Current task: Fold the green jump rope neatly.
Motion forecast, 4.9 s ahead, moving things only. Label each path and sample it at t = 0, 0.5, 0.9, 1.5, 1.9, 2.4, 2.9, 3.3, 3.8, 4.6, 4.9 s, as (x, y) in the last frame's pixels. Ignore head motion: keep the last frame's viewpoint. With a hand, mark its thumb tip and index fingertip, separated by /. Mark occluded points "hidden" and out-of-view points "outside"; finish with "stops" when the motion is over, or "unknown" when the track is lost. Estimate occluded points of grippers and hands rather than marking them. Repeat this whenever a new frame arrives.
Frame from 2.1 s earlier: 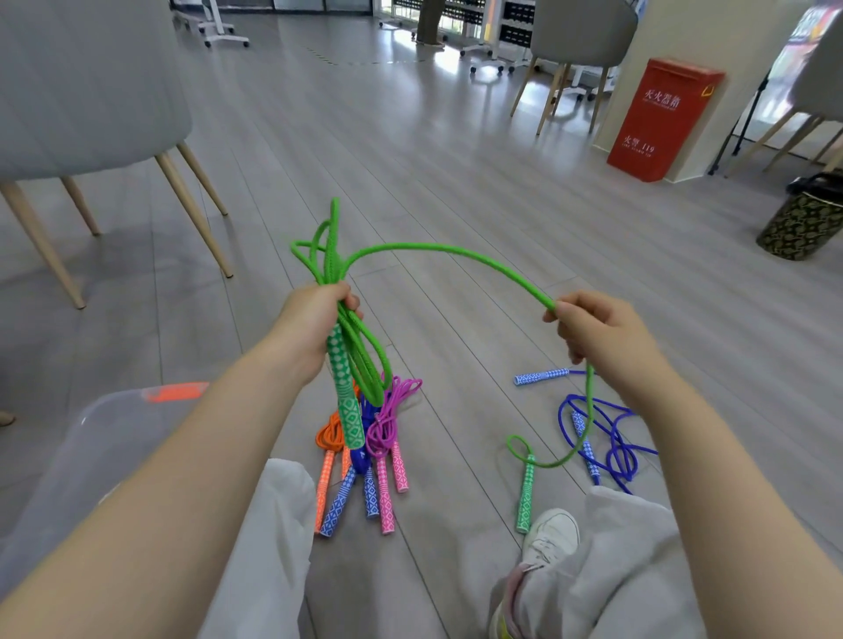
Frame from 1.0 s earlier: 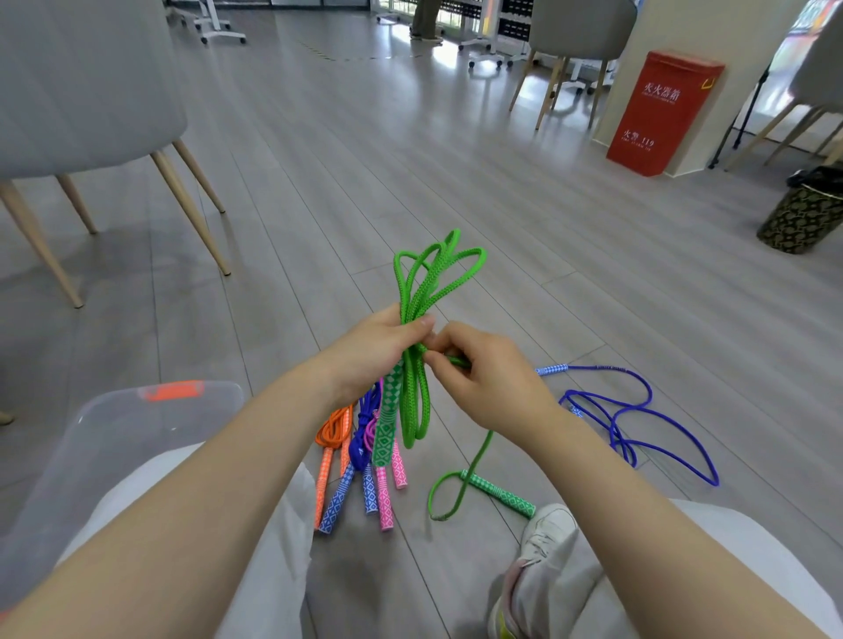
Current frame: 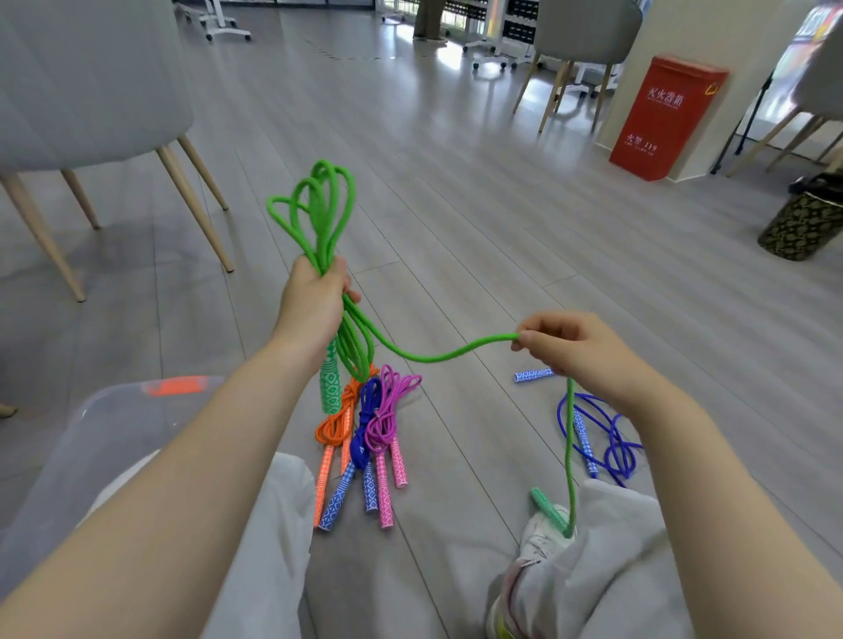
green jump rope: (336, 292) (397, 333) (413, 350) (418, 382) (405, 340) (398, 329) (423, 336) (429, 343) (436, 340) (381, 313) (440, 397)
left hand: (336, 257)/(339, 266) (412, 298)/(412, 307) (436, 320)/(436, 333) (450, 375)/(453, 386) (431, 331)/(430, 338) (417, 301)/(412, 311) (440, 308)/(445, 320) (445, 322)/(454, 328) (449, 313)/(458, 325) (399, 274)/(404, 294) (439, 404)/(431, 394)
right hand: (519, 337)/(512, 351) (453, 341)/(442, 348) (444, 349)/(438, 343) (443, 371)/(481, 373) (505, 327)/(510, 343) (505, 296)/(489, 294) (462, 328)/(461, 299) (452, 328)/(476, 312) (462, 329)/(471, 313) (463, 369)/(451, 398) (471, 378)/(480, 393)

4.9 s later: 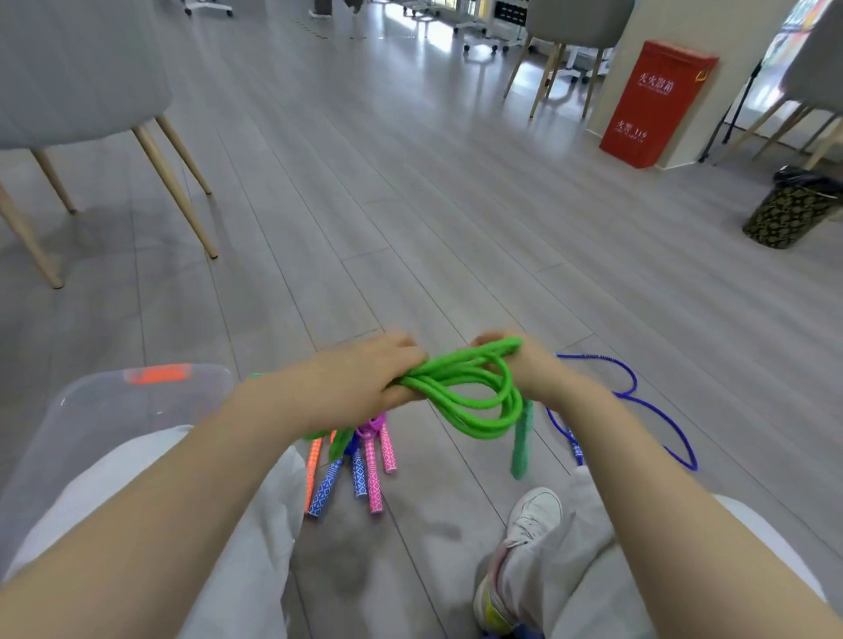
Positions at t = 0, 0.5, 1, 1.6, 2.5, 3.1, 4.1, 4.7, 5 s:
green jump rope: (428, 382) (424, 337) (382, 320) (417, 435) (425, 378) (426, 376) (393, 346) (411, 405) (390, 357)
left hand: (427, 388)/(419, 379) (421, 343)/(400, 328) (398, 314)/(377, 321) (404, 443)/(420, 430) (410, 372)/(408, 368) (409, 379)/(402, 373) (401, 314)/(394, 322) (422, 398)/(418, 394) (402, 332)/(392, 335)
right hand: (459, 363)/(469, 378) (458, 314)/(470, 320) (421, 344)/(424, 354) (426, 413)/(440, 413) (441, 337)/(438, 338) (441, 330)/(439, 330) (430, 366)/(439, 365) (443, 346)/(444, 344) (423, 366)/(423, 364)

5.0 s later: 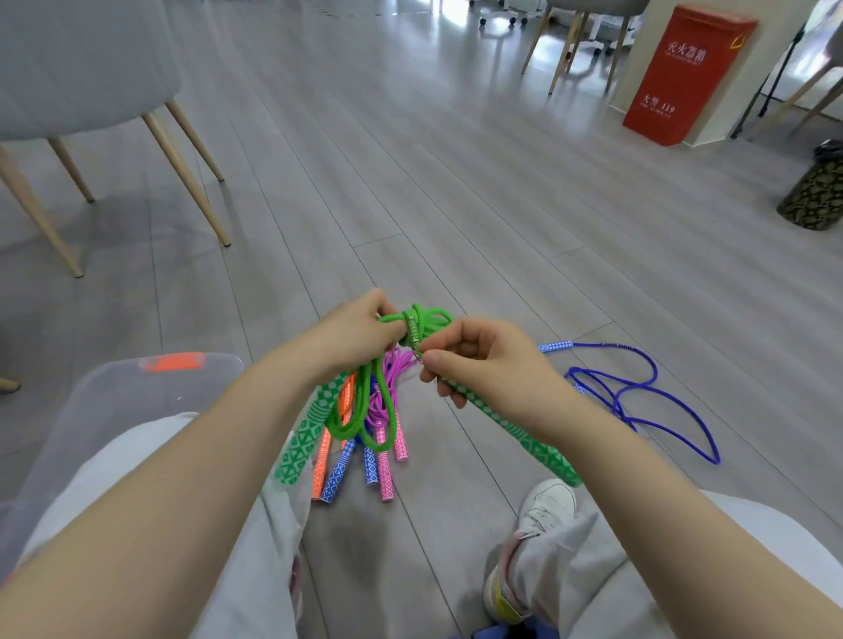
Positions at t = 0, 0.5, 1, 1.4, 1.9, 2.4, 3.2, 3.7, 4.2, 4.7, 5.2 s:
green jump rope: (395, 349) (387, 320) (428, 397) (407, 362) (420, 341) (430, 341) (445, 347) (444, 315) (405, 297) (404, 290) (410, 281)
left hand: (408, 322)/(399, 326) (383, 276)/(374, 283) (441, 389)/(437, 382) (426, 339)/(411, 338) (426, 314)/(418, 313) (430, 313)/(428, 311) (441, 325)/(445, 339) (456, 312)/(453, 324) (418, 297)/(416, 296) (421, 297)/(429, 286) (420, 285)/(430, 277)
right hand: (428, 359)/(428, 357) (437, 372)/(442, 368) (451, 382)/(459, 387) (434, 340)/(435, 365) (393, 382)/(436, 344) (439, 377)/(444, 379) (456, 381)/(454, 383) (468, 359)/(459, 354) (473, 349)/(498, 368) (440, 338)/(439, 312) (434, 333)/(424, 328)

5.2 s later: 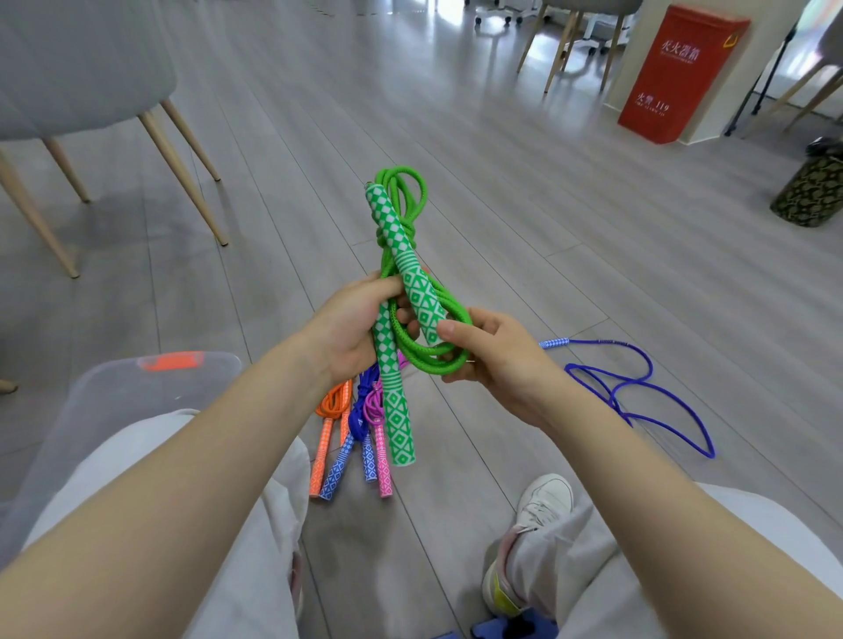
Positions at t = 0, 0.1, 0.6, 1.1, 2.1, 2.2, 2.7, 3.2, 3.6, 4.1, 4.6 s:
green jump rope: (408, 277) (411, 270) (413, 269) (458, 313) (448, 334) (447, 341) (410, 320) (386, 287) (368, 278) (319, 272) (360, 300)
left hand: (418, 281)/(428, 273) (413, 280)/(425, 277) (410, 292)/(419, 285) (446, 331)/(459, 300) (448, 338)/(459, 291) (454, 321)/(468, 288) (381, 233)/(389, 256) (314, 212)/(327, 234) (294, 219)/(303, 238) (224, 203)/(234, 220) (321, 205)/(324, 232)
right hand: (432, 328)/(422, 324) (432, 324)/(426, 322) (451, 332)/(445, 334) (476, 262)/(429, 304) (428, 319)/(426, 324) (416, 333)/(417, 325) (453, 282)/(429, 351) (433, 321)/(453, 346) (441, 331)/(453, 367) (479, 333)/(521, 363) (404, 307)/(408, 284)

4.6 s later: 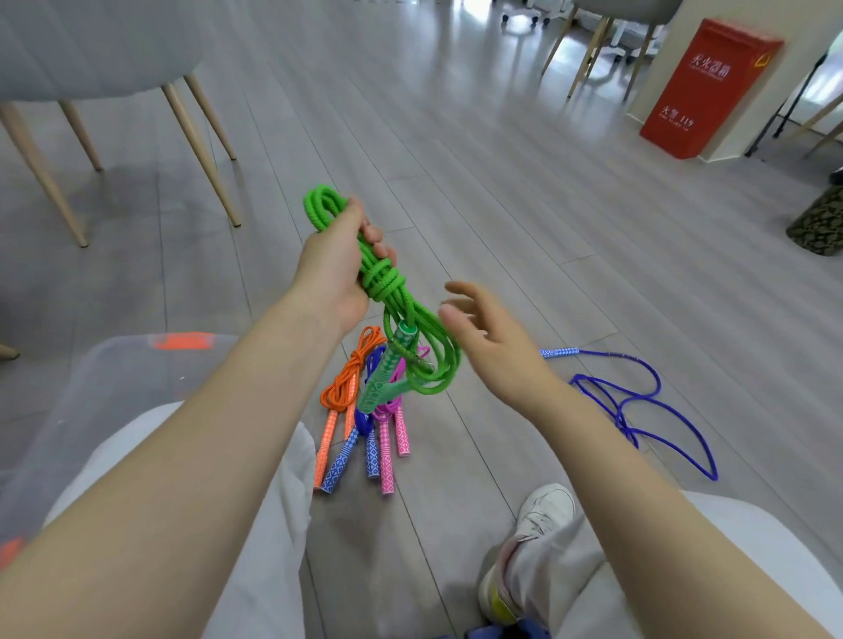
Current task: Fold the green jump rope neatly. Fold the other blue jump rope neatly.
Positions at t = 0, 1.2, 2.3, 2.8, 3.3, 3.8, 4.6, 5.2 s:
green jump rope: (391, 298) (494, 306) (388, 360) (382, 385) (385, 383) (387, 401) stops
blue jump rope: (624, 408) (624, 408) (624, 408) (624, 408) (624, 408) (624, 408) (621, 394) (585, 372)
left hand: (360, 196)/(363, 224) (471, 332)/(464, 362) (395, 383)/(388, 376) (390, 406)/(357, 382) (425, 398)/(422, 369) (487, 428)/(494, 415) (488, 421)/(491, 406) (500, 298)/(496, 283)
right hand: (439, 309)/(443, 285) (504, 289)/(496, 297) (406, 389)/(398, 372) (397, 395)/(400, 386) (480, 411)/(487, 407) (593, 473)/(604, 472) (551, 416)/(552, 421) (526, 276)/(519, 287)

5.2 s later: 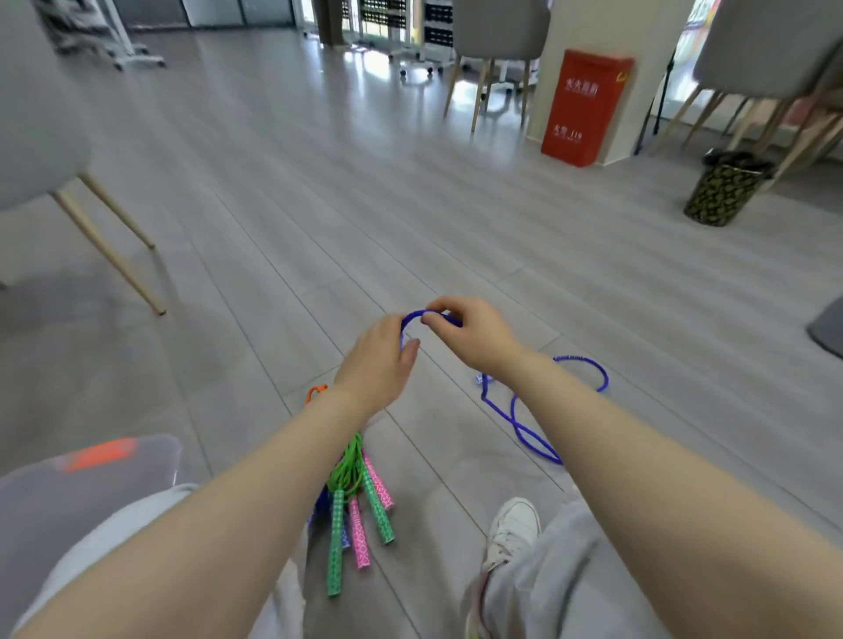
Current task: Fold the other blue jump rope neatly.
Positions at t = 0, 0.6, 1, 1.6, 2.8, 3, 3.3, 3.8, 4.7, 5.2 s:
blue jump rope: (514, 389) (514, 352) (467, 272) (387, 293) (422, 329) (401, 312) (405, 334) (390, 324) (377, 312) (377, 307)
left hand: (411, 338)/(406, 323) (277, 244)/(293, 267) (308, 270)/(325, 271) (371, 264)/(407, 267) (356, 270)/(376, 281) (384, 280)/(410, 288) (404, 298)/(427, 312) (397, 292)/(402, 314) (398, 298)/(397, 296) (345, 250)/(357, 259)
right hand: (426, 313)/(423, 324) (448, 269)/(474, 299) (458, 252)/(436, 262) (398, 296)/(398, 316) (472, 251)/(462, 269) (422, 280)/(417, 296) (414, 291)/(421, 313) (446, 275)/(474, 318) (399, 304)/(387, 319) (431, 279)/(451, 324)

